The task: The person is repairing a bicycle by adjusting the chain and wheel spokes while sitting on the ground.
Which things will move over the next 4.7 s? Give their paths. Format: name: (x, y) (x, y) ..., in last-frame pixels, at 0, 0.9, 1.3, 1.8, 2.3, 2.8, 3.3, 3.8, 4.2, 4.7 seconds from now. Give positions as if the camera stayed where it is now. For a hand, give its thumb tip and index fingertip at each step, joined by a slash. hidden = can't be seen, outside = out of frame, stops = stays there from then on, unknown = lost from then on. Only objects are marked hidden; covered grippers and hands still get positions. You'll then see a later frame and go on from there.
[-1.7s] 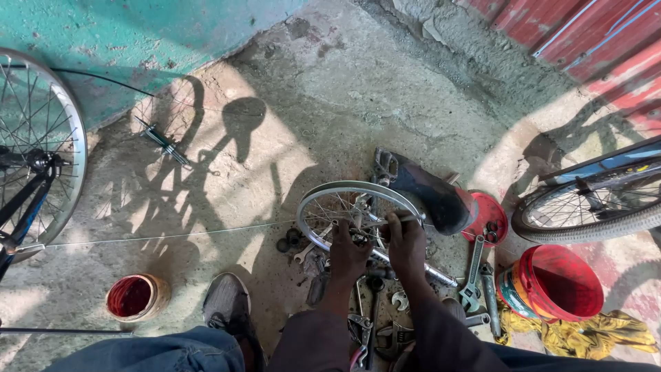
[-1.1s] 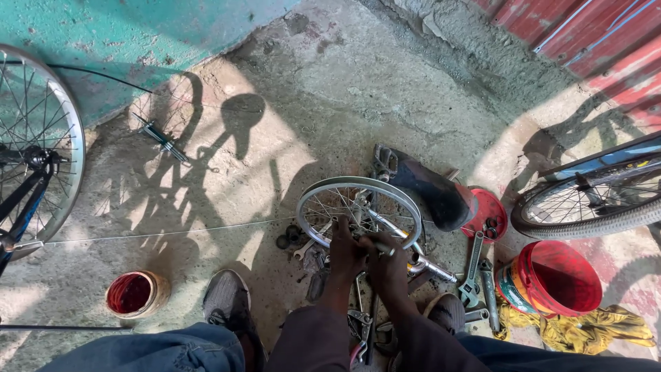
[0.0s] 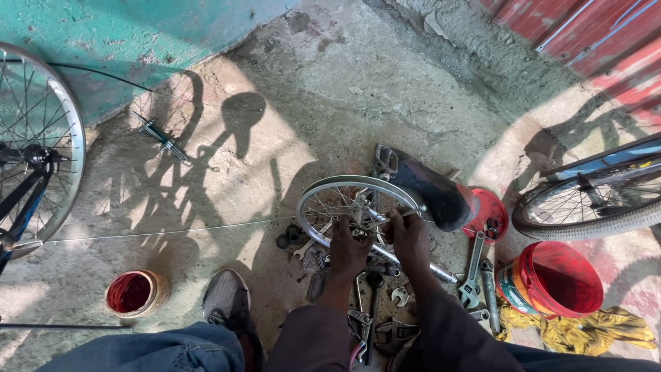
slim silver spanner: (398, 216) (371, 253) (387, 217) (385, 248) (383, 247) (385, 249) (379, 242) stops
left hand: (370, 235)/(353, 222) (369, 235)/(350, 222) (369, 232)/(353, 223) (362, 238)/(355, 222) (383, 242)/(352, 221) (369, 240)/(351, 222) (367, 237)/(354, 227) (369, 239)/(355, 224) (360, 238)/(353, 225) (367, 236)/(352, 224)
right hand: (393, 211)/(387, 219) (359, 250)/(360, 244) (387, 211)/(379, 218) (374, 241)/(367, 239) (370, 244)/(369, 242) (370, 244)/(370, 245) (360, 236)/(364, 245) (368, 237)/(367, 238) (358, 240)/(358, 242) (363, 235)/(363, 238)

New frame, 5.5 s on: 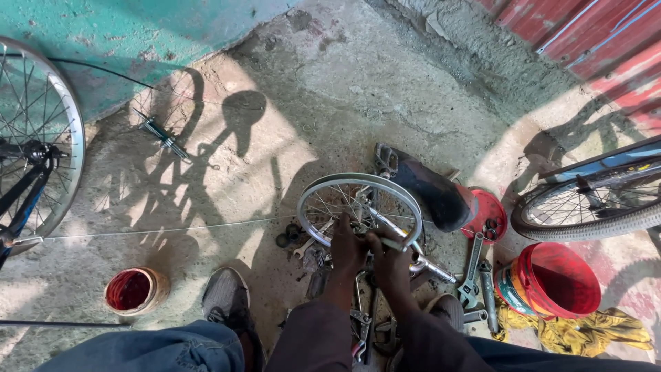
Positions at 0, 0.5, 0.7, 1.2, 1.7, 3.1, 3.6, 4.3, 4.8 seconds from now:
slim silver spanner: (385, 241) (374, 242) (381, 216) (376, 247) (392, 217) (378, 240) (371, 242) (372, 248) (384, 241)
right hand: (365, 236)/(365, 237) (362, 240)/(359, 241) (377, 211)/(371, 222) (359, 240)/(357, 236) (384, 213)/(375, 221) (362, 235)/(361, 234) (355, 237)/(353, 236) (355, 240)/(354, 237) (362, 236)/(364, 232)

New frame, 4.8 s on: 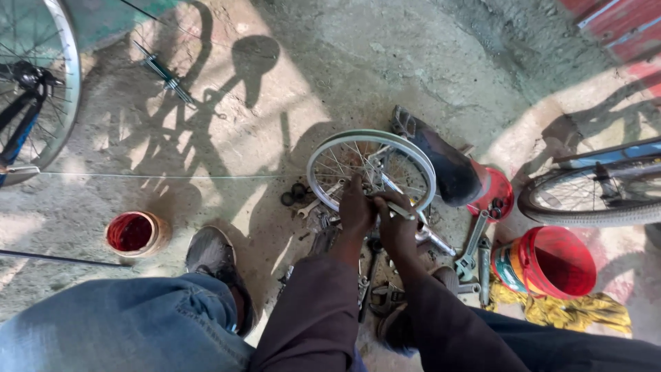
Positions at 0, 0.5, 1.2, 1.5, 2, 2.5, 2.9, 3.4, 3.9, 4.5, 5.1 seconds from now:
slim silver spanner: (395, 208) (404, 190) (408, 183) (387, 205) (402, 176) (388, 197) (397, 196) (404, 181) (388, 193) (384, 209) (399, 194)
right hand: (373, 200)/(374, 197) (393, 184)/(385, 189) (395, 178)/(386, 184) (371, 196)/(369, 194) (394, 171)/(385, 177) (371, 193)/(369, 193) (376, 192)/(374, 193) (392, 178)/(383, 182) (374, 191)/(373, 190) (367, 198)/(366, 193) (380, 189)/(377, 191)

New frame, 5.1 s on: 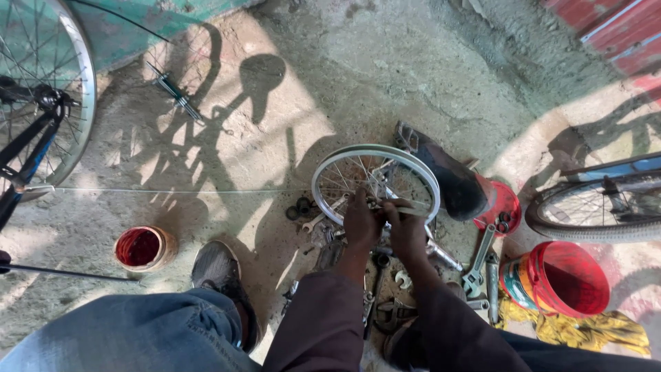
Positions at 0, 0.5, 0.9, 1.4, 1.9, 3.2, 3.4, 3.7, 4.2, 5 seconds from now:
slim silver spanner: (404, 210) (390, 224) (409, 198) (393, 225) (395, 227) (398, 220) (383, 229) (401, 193) (385, 231) (400, 207)
right hand: (385, 205)/(382, 207) (369, 215)/(369, 209) (397, 192)/(390, 197) (370, 215)/(372, 212) (374, 216)/(377, 210) (375, 212)/(378, 210) (364, 219)/(369, 216) (391, 192)/(392, 195) (370, 216)/(370, 216) (383, 203)/(382, 207)

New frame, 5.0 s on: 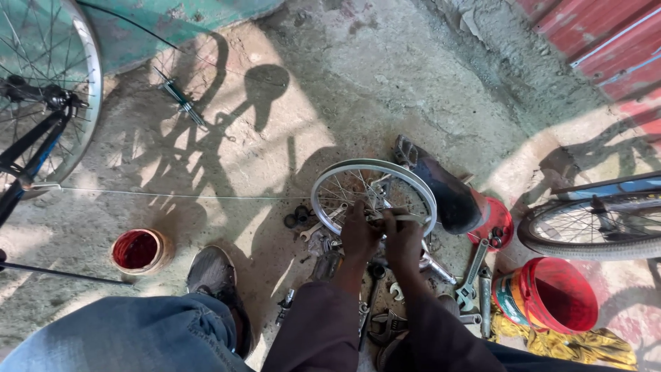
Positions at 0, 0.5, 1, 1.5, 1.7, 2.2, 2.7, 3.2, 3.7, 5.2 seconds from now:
small silver spoked bicycle wheel: (374, 200) (374, 203) (378, 207) (376, 202) (377, 207) (371, 216) (370, 214) (369, 215) (359, 214) (372, 214)
slim silver spanner: (401, 218) (387, 209) (398, 241) (390, 240) (381, 244) (378, 249) (372, 249) (369, 249) (365, 249) (378, 250)
left hand: (380, 221)/(368, 211) (379, 226)/(368, 214) (385, 229)/(359, 203) (362, 239)/(366, 218) (358, 239)/(362, 229) (352, 234)/(353, 230) (354, 231)/(352, 232) (352, 230)/(356, 229) (346, 228)/(344, 221) (359, 238)/(354, 227)
right hand: (385, 213)/(383, 217) (379, 206)/(382, 217) (400, 232)/(393, 235) (393, 233)/(393, 228) (387, 230)/(383, 229) (376, 236)/(374, 238) (371, 237)/(369, 236) (369, 239)/(365, 236) (365, 239)/(360, 237) (376, 241)/(374, 236)

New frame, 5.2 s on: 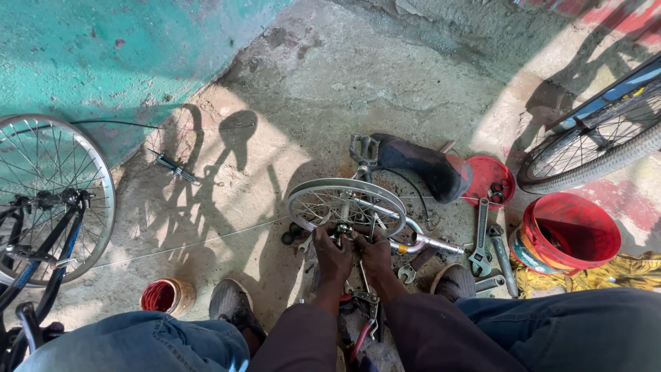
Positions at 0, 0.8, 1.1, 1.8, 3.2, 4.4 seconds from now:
left hand: (341, 233)/(334, 225) (342, 233)/(332, 228) (342, 233)/(332, 227) (350, 231)/(338, 226) (359, 234)/(349, 213) (370, 226)/(349, 210)
right hand: (354, 232)/(354, 228) (354, 230)/(355, 229) (354, 230)/(354, 225) (358, 230)/(360, 231) (346, 242)/(348, 238) (350, 243)/(348, 241)

